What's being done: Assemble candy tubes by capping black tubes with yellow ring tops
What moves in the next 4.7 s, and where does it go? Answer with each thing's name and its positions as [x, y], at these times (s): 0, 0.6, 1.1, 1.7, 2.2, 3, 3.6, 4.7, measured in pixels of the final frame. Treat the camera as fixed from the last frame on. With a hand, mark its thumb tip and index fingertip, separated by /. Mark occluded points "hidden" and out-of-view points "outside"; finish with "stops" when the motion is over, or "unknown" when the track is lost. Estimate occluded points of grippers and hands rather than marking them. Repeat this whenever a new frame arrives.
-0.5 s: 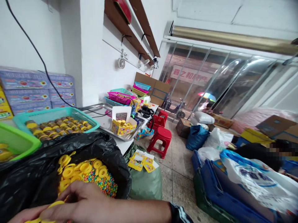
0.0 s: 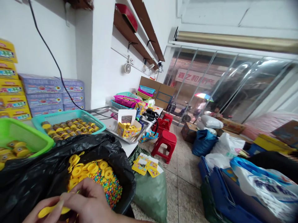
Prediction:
yellow ring top: [54, 211] [67, 209] [60, 202] outside outside outside outside outside
right hand: [57, 197]/[72, 198] [69, 196]/[71, 199] [62, 201]/[67, 195] outside outside outside unknown

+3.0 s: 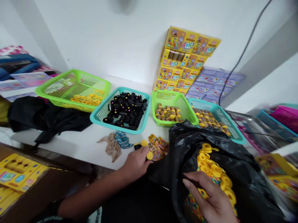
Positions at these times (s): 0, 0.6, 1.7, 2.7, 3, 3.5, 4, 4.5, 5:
black candy tube: hidden hidden [198, 195] [199, 183] [199, 183] [197, 184] [198, 183] [205, 190] [213, 198]
yellow ring top: hidden hidden hidden hidden [222, 189] [210, 189] [211, 188] [221, 194] [220, 193]
left hand: [150, 160]/[151, 154] [128, 119]/[127, 121] [209, 172]/[199, 176] [206, 196]/[203, 184] [207, 196]/[203, 186] [208, 197]/[203, 192] [214, 198]/[204, 190] [224, 189]/[211, 184] [224, 186]/[211, 191]

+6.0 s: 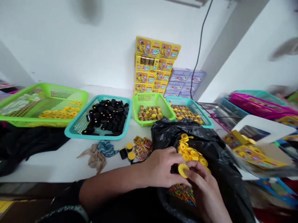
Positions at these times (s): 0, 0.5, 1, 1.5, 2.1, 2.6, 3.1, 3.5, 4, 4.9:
black candy tube: [175, 168] [158, 153] [147, 142] [140, 135] stops
yellow ring top: [184, 170] [162, 151] [149, 139] [140, 131] stops
black candy tube: hidden hidden hidden hidden hidden [188, 174] [178, 183] [188, 174] [181, 169] [180, 169]
left hand: [194, 186]/[186, 172] [146, 135]/[145, 132] [145, 138]/[142, 132] [105, 121]/[101, 121] [104, 118]/[101, 114] [189, 173]/[183, 170] [182, 162]/[179, 165] [193, 185]/[196, 173] [192, 180]/[184, 171] [192, 181]/[183, 171]

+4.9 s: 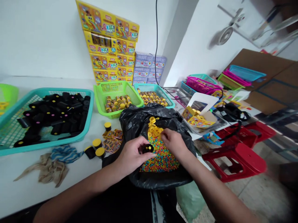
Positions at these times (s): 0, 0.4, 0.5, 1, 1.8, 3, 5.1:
black candy tube: [147, 149] [145, 150] [144, 150] [144, 148] [152, 155] [143, 155] [116, 122]
yellow ring top: [161, 133] [150, 150] [150, 150] [151, 148] [153, 147] [147, 151] hidden
left hand: [156, 155]/[150, 149] [157, 156]/[150, 150] [157, 156]/[150, 150] [155, 150]/[150, 148] [152, 140]/[153, 149] [139, 138]/[147, 155] [71, 118]/[71, 119]
right hand: [162, 135]/[159, 137] [151, 144]/[153, 147] [151, 143]/[153, 146] [153, 141]/[154, 148] [155, 153]/[152, 142] [142, 158]/[146, 146] unknown

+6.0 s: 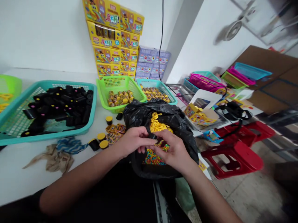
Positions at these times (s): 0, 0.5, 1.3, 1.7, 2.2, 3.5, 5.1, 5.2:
black candy tube: [152, 138] [152, 155] [153, 143] [153, 146] [151, 142] hidden hidden hidden
yellow ring top: hidden hidden [170, 132] [170, 132] [161, 140] [160, 141] [159, 137] [160, 138]
left hand: [159, 141]/[150, 142] [153, 137]/[151, 140] [158, 148]/[155, 144] [160, 151]/[158, 145] [161, 150]/[156, 147] [161, 137]/[156, 138] unknown
right hand: [151, 146]/[150, 136] [151, 159]/[153, 155] [173, 139]/[170, 138] [173, 135]/[170, 135] [159, 140]/[160, 145] [162, 134]/[163, 135] [159, 136]/[160, 137] [160, 136]/[159, 138]

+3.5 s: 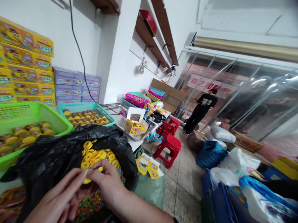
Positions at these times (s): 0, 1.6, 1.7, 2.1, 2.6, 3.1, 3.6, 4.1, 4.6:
black candy tube: hidden hidden hidden [78, 180] [77, 182] [75, 185] [73, 189] [70, 193] [44, 221]
yellow ring top: [88, 178] [83, 176] [85, 175] [87, 172] [86, 174] [86, 174] [84, 181] [77, 178] [53, 201]
right hand: [84, 169]/[92, 169] [79, 175]/[87, 173] [80, 175]/[86, 174] [87, 170]/[90, 169] [86, 168]/[91, 172] [86, 167]/[86, 176] [83, 170]/[85, 173] [73, 186]/[70, 178] [57, 207]/[44, 205]

